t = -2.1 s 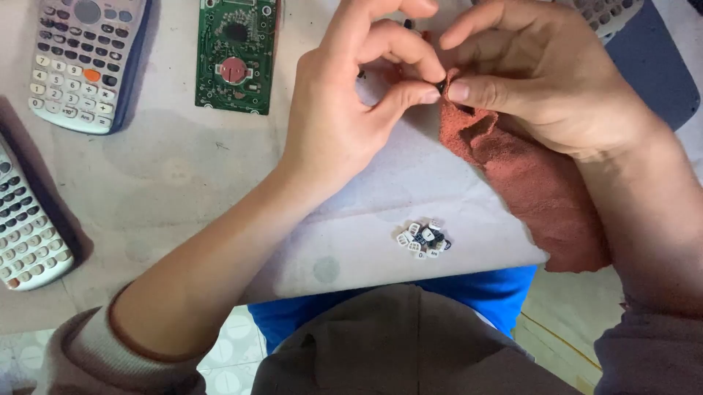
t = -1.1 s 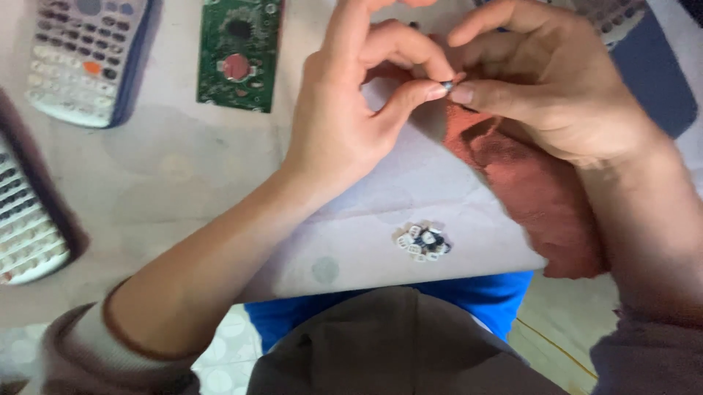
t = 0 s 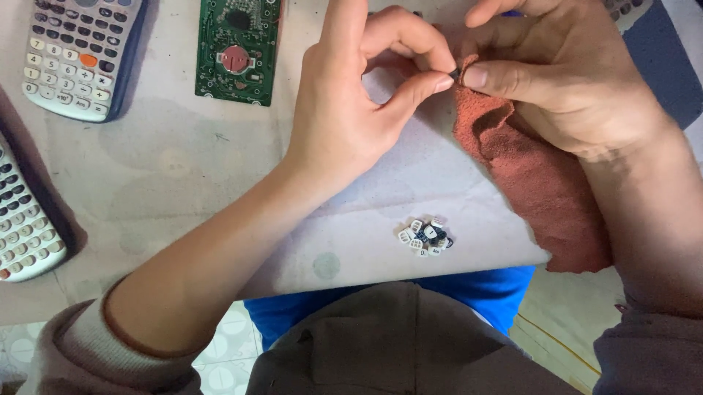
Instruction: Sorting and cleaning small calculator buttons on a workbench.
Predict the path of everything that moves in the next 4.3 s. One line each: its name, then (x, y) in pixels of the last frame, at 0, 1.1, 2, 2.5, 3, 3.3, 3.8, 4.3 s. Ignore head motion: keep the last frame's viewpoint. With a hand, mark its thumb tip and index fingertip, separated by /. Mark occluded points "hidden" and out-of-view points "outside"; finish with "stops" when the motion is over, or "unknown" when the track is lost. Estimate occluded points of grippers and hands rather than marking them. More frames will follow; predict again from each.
small black calculator button: (455, 75) (459, 74) (453, 68) (453, 158) (452, 228) stops
left hand: (451, 70)/(412, 19) (456, 71)/outside (447, 67)/outside (465, 187)/(479, 181) (463, 95)/(446, 94) (400, 90)/(420, 51) (440, 78)/(414, 16) (433, 79)/(429, 1)
right hand: (469, 81)/(468, 22) (461, 87)/(459, 29) (458, 76)/(465, 27) (482, 35)/(478, 42) (475, 47)/(478, 37) (473, 47)/(470, 33) (457, 73)/(458, 57) (448, 87)/(454, 31)

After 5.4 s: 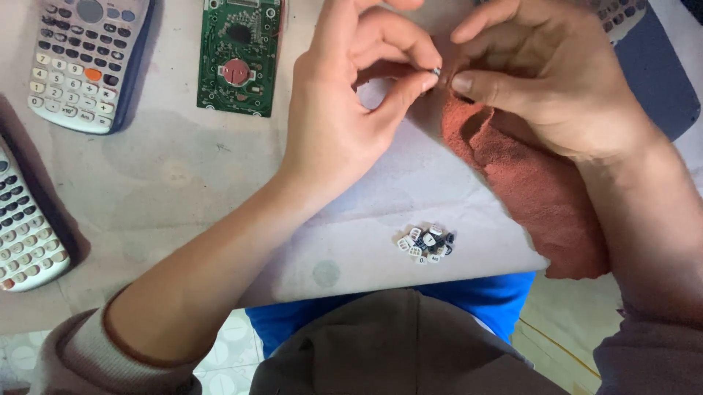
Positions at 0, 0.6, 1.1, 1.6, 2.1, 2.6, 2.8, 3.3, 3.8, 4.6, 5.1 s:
small black calculator button: (436, 72) (443, 76) (445, 92) (450, 90) (446, 88) (452, 90) (450, 88) (449, 83) (445, 84) (441, 91) (440, 98)
left hand: (433, 71)/(410, 12) (441, 82)/(408, 7) (448, 85)/(415, 4) (448, 80)/(414, 16) (448, 81)/outside (449, 78)/(424, 18) (454, 77)/(422, 6) (448, 75)/(416, 21) (439, 70)/(414, 27) (440, 91)/(420, 26) (444, 96)/(426, 27)
right hand: (453, 87)/(457, 42) (458, 86)/(473, 32) (447, 98)/(459, 43) (456, 90)/(462, 35) (446, 100)/(453, 50) (453, 97)/(454, 42) (454, 97)/(458, 39) (452, 96)/(455, 45) (454, 91)/(453, 41) (456, 94)/(446, 43) (453, 101)/(445, 48)

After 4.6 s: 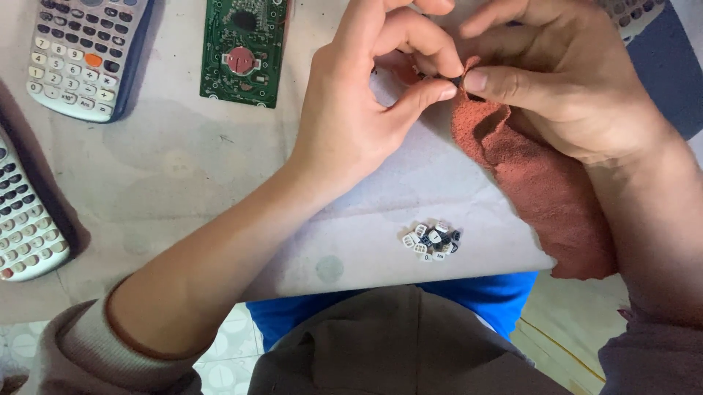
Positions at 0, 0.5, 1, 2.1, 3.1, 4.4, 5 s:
small black calculator button: (457, 82) (456, 90) (459, 86) (467, 85) hidden (449, 225) (449, 225)
left hand: (453, 83)/(436, 13) (457, 89)/(442, 15) (455, 84)/(443, 1) (460, 81)/(454, 2) (449, 219)/(484, 220) (452, 82)/(437, 29) (457, 78)/outside
right hand: (468, 87)/(460, 33) (465, 95)/(458, 38) (465, 93)/(456, 41) (468, 93)/(461, 34) (490, 52)/(489, 49) (461, 93)/(463, 40) (459, 84)/(472, 31)

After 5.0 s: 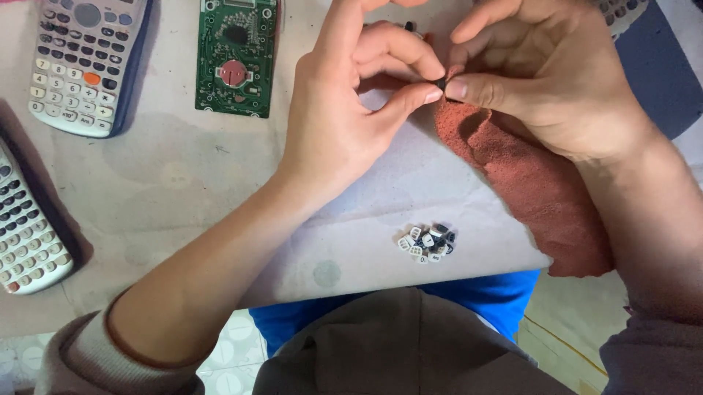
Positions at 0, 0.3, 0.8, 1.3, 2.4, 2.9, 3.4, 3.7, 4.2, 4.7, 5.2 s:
small black calculator button: (440, 83) (439, 79) (441, 84) (443, 90) (446, 87) (443, 91) (445, 88) (446, 91) (449, 98) (438, 226) (438, 226)
small orange calculator button: (393, 76) (393, 76) (393, 76) (393, 76) (393, 76) (393, 76) (393, 76) (393, 76) (393, 76) (393, 76) (409, 83)
left hand: (441, 87)/(410, 8) (436, 77)/(401, 18) (437, 84)/(405, 8) (438, 85)/(418, 7) (444, 78)/outside (436, 83)/(415, 8) (439, 83)/(414, 11) (450, 80)/(414, 42) (453, 97)/(449, 51) (439, 205)/(459, 222) (379, 75)/(408, 63)
right hand: (445, 91)/(455, 41) (449, 92)/(455, 31) (446, 92)/(453, 39) (448, 101)/(448, 37) (456, 96)/(451, 44) (453, 99)/(444, 47) (453, 96)/(452, 54) (461, 93)/(445, 48) (469, 64)/(469, 36) (480, 49)/(483, 15) (467, 68)/(466, 29)

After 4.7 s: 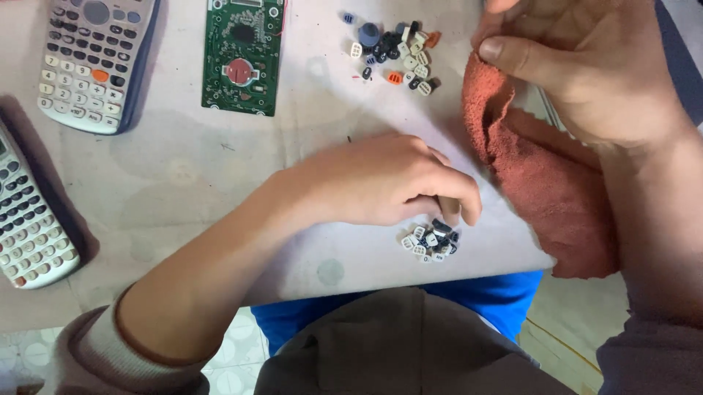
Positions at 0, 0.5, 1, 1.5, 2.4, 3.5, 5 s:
orange-red cleaning cloth: (543, 173) (540, 176) (535, 180) (536, 188) (532, 189) stops
small orange calculator button: (394, 77) (412, 82) (433, 89) (437, 104) (438, 101) (444, 77) (453, 85)
left hand: (442, 204)/(462, 221) (383, 74)/(413, 62) (431, 102)/(452, 33) (426, 100)/(476, 59) (435, 101)/(473, 20) (432, 75)/(431, 3) (453, 80)/outside
right hand: (485, 48)/(488, 14) (471, 67)/(471, 28) (453, 93)/(461, 44) (440, 111)/(445, 69) (443, 109)/(448, 49) (456, 89)/(457, 37) (459, 91)/(457, 37)

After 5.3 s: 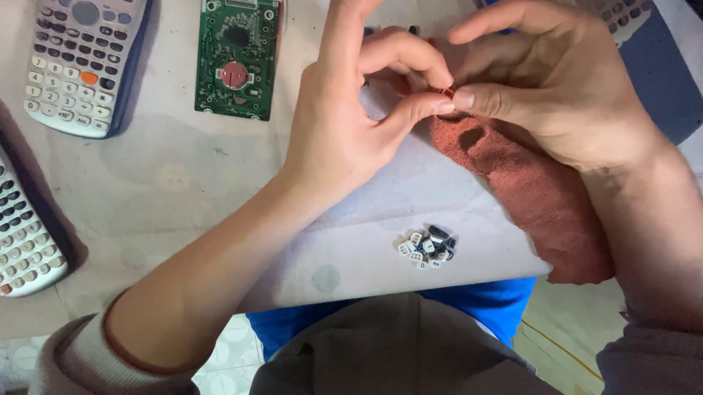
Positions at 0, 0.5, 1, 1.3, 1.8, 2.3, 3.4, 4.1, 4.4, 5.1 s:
orange-red cleaning cloth: (531, 193) (534, 193) (536, 192) (533, 192) (532, 193) (535, 195) (542, 189) (546, 181) (545, 183) (534, 189)
small orange calculator button: (449, 94) (447, 90) (450, 99) (445, 104) (449, 110) hidden (461, 102) (443, 200) (437, 229) (437, 229)
left hand: (454, 91)/outside (451, 91)/outside (449, 105)/(443, 6) (455, 109)/(454, 21) (455, 116)/(462, 41) (464, 115)/(458, 39) (465, 101)/(459, 43) (459, 244)/(477, 218) (370, 36)/(369, 32) (447, 85)/(432, 65)
right hand: (456, 99)/(451, 39) (452, 100)/(455, 42) (449, 106)/(440, 61) (444, 109)/(453, 56) (453, 112)/(447, 79) (450, 117)/(424, 63) (479, 77)/(445, 53) (509, 37)/(525, 28) (497, 45)/(508, 32) (458, 74)/(464, 42)

